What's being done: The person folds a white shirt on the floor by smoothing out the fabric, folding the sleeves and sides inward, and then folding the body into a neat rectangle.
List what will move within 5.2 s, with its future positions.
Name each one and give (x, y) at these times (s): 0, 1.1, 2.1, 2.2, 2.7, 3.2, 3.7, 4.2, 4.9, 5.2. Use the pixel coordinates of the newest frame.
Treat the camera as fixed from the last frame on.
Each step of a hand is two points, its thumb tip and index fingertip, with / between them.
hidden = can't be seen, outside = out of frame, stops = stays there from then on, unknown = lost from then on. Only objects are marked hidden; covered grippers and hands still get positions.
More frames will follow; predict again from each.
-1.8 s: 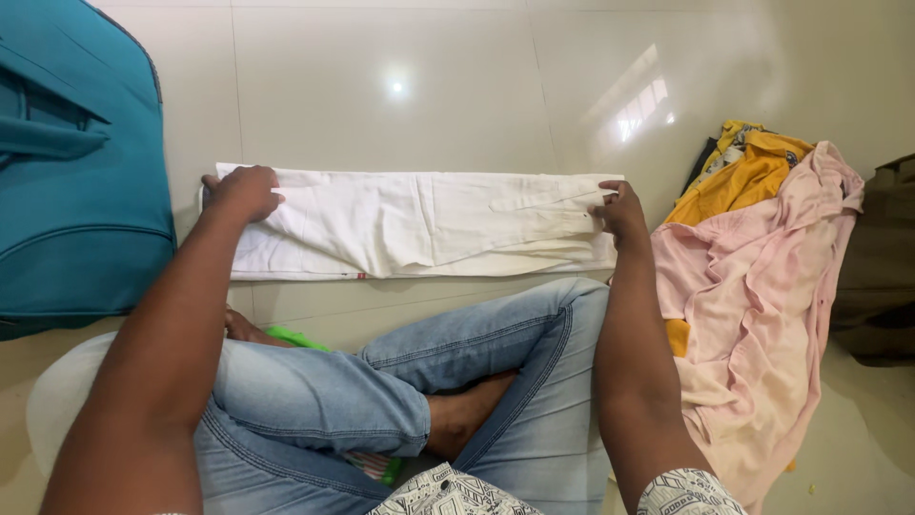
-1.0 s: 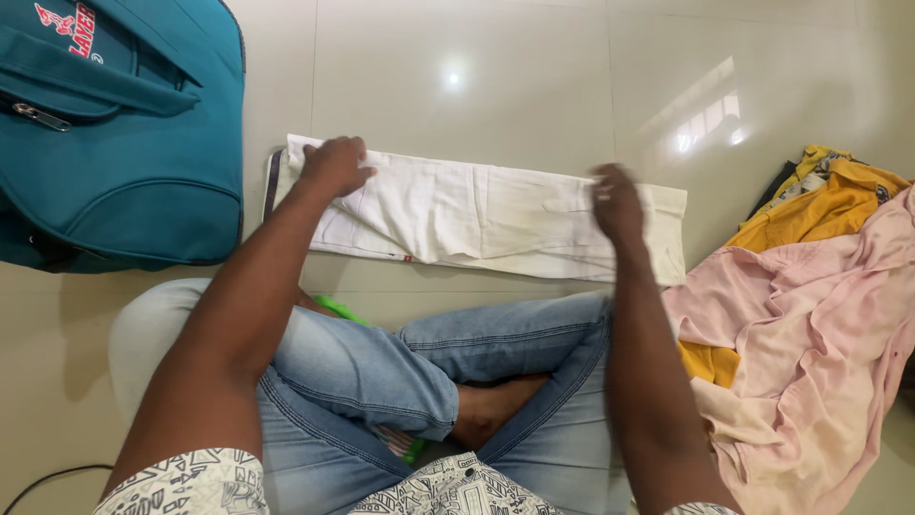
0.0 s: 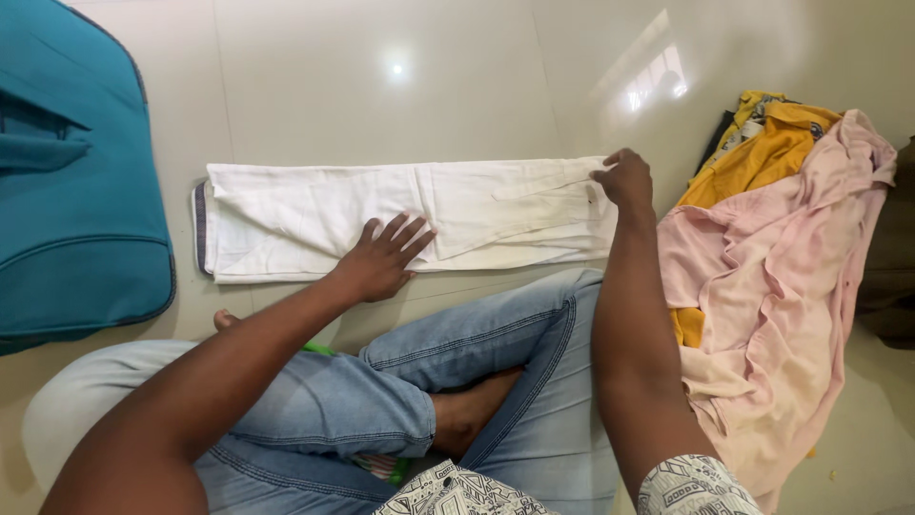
white shirt: (417, 215) (427, 210) (428, 216) (426, 213) (444, 210) (430, 207) (431, 196) (430, 195) (436, 195) (444, 196)
left hand: (413, 280)/(431, 233) (391, 261)/(425, 230) (240, 155)/(223, 157) (228, 156)/(212, 160) (426, 214)/(402, 176) (357, 193)/(325, 157) (379, 194)/(354, 152) (379, 196)/(357, 153) (368, 189)/(331, 153) (450, 193)/(435, 152)
right hand: (587, 177)/(605, 165) (607, 181)/(617, 171) (424, 224)/(417, 183) (422, 223)/(415, 181) (425, 215)/(419, 174) (432, 205)/(429, 164) (396, 196)/(393, 162) (568, 169)/(579, 138) (521, 177)/(531, 140) (524, 175)/(532, 138)

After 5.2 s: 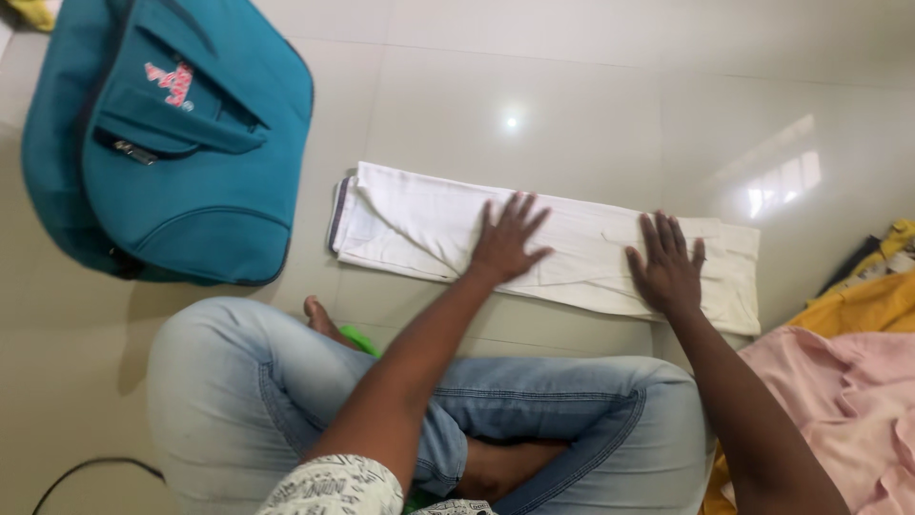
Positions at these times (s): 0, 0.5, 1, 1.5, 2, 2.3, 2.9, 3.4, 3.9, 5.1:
white shirt: (540, 250) (535, 244) (528, 246) (524, 251) (522, 246) (523, 238) (542, 247) (539, 246) (535, 246) (522, 238)
left hand: (547, 249)/(542, 206) (461, 207)/(445, 173) (463, 226)/(447, 186) (444, 218)/(429, 181) (444, 213)/(430, 176) (440, 211)/(426, 174) (456, 212)/(440, 176) (416, 187)/(399, 164) (417, 200)/(396, 169) (471, 222)/(461, 184)
right hand: (629, 249)/(645, 215) (627, 247)/(644, 213) (626, 248)/(643, 214) (541, 249)/(552, 212) (710, 244)/(737, 226) (655, 266)/(673, 233) (609, 258)/(619, 220) (612, 257)/(620, 220) (611, 255)/(620, 219) (620, 253)/(635, 220)

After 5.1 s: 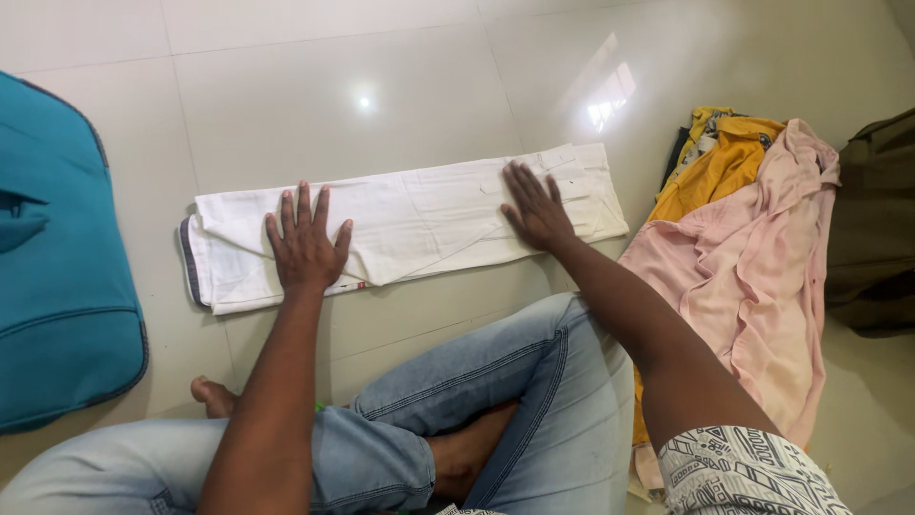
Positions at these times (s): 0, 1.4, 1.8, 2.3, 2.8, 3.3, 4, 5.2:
left hand: (349, 224)/(324, 188) (409, 208)/(387, 173) (304, 218)/(286, 182) (411, 252)/(396, 209) (321, 224)/(294, 199) (346, 236)/(324, 198) (342, 233)/(319, 196) (509, 210)/(485, 171)
right hand: (505, 205)/(508, 170) (489, 196)/(493, 161) (489, 199)/(491, 164) (487, 197)/(489, 161) (492, 192)/(496, 161) (597, 181)/(611, 176) (571, 186)/(587, 184) (581, 190)/(586, 192)

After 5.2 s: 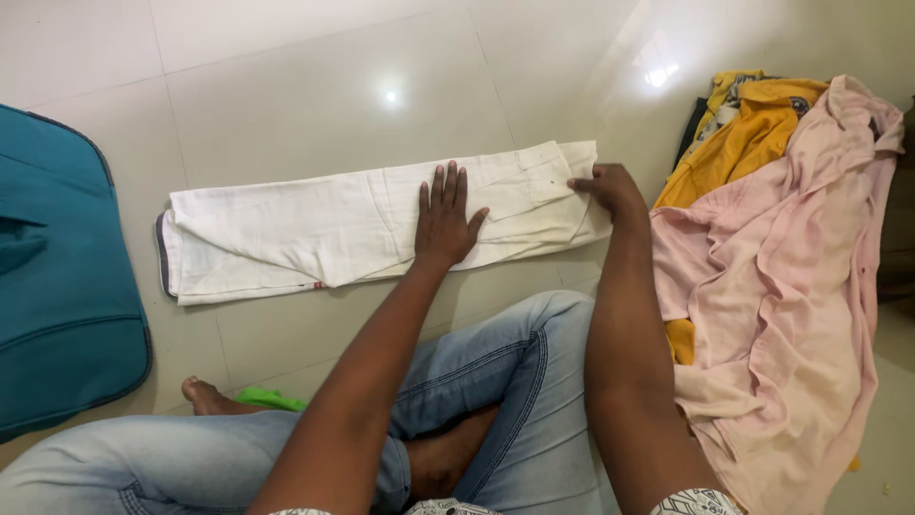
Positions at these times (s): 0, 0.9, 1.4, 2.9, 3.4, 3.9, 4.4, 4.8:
white shirt: (386, 225) (313, 229) (313, 228) (306, 231) stops
left hand: (486, 207)/(460, 166) (357, 190)/(396, 166) (333, 187)/(374, 168) (345, 215)/(348, 196) (345, 209)/(329, 193) (352, 190)/(352, 175) (353, 199)/(343, 185) (332, 177)/(327, 176)
right hand: (570, 181)/(577, 182) (442, 173)/(446, 161) (410, 195)/(423, 163) (420, 189)/(430, 157) (402, 205)/(415, 164) stops

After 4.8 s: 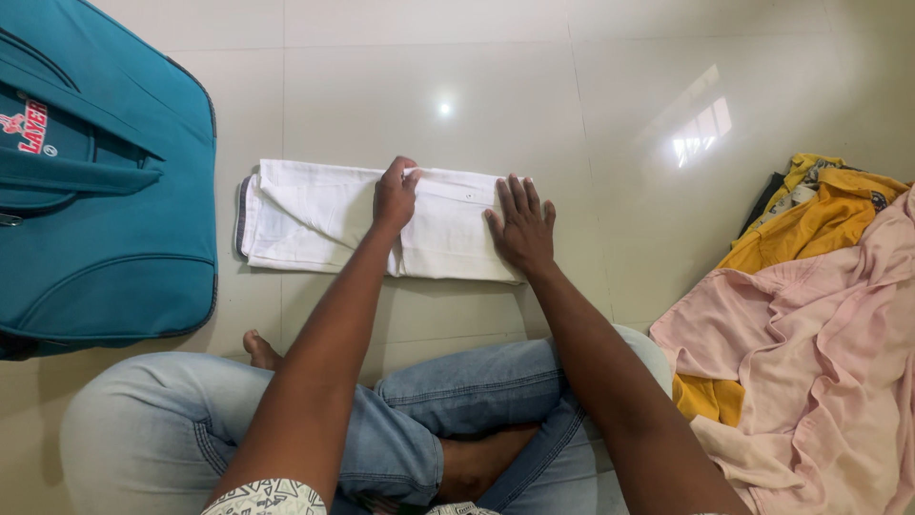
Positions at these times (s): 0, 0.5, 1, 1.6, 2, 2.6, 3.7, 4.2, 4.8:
white shirt: (386, 222) (389, 223) (388, 220) (413, 223) (464, 223) (519, 216) (464, 215) (456, 219) (453, 213)
left hand: (420, 172)/(414, 170) (430, 241)/(401, 212) (422, 221)/(404, 199) (463, 235)/(439, 193) (493, 253)/(475, 209) (457, 217)/(468, 208) (430, 215)/(432, 213) (415, 221)/(412, 212) (419, 230)/(411, 224)
right hand: (489, 213)/(503, 181) (490, 213)/(505, 180) (490, 212)/(504, 179) (546, 202)/(559, 205) (585, 209)/(593, 207) (617, 178)/(639, 170) (503, 200)/(517, 171) (493, 205)/(514, 171) (494, 198)/(500, 184)

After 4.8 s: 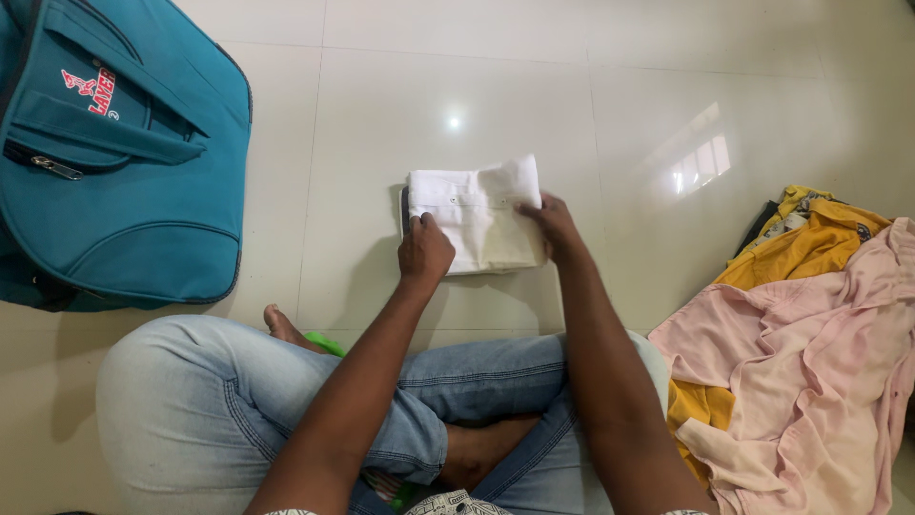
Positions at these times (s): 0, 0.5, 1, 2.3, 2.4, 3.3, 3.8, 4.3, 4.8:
white shirt: (473, 217) (454, 227) (461, 258) stops
left hand: (438, 231)/(431, 225) (396, 197)/(435, 197) (416, 250)/(394, 236) (418, 275)/(404, 277) (419, 272)/(408, 276) (418, 285)/(398, 279) (414, 274)/(406, 273) (416, 222)/(404, 222) (412, 219)/(406, 221)
right hand: (514, 206)/(520, 195) (459, 294)/(442, 268) (462, 313)/(459, 288) (497, 282)/(508, 282) (499, 277)/(501, 277) (502, 290)/(514, 285) (500, 285)/(505, 277) (501, 235)/(513, 236) (508, 227)/(513, 229)

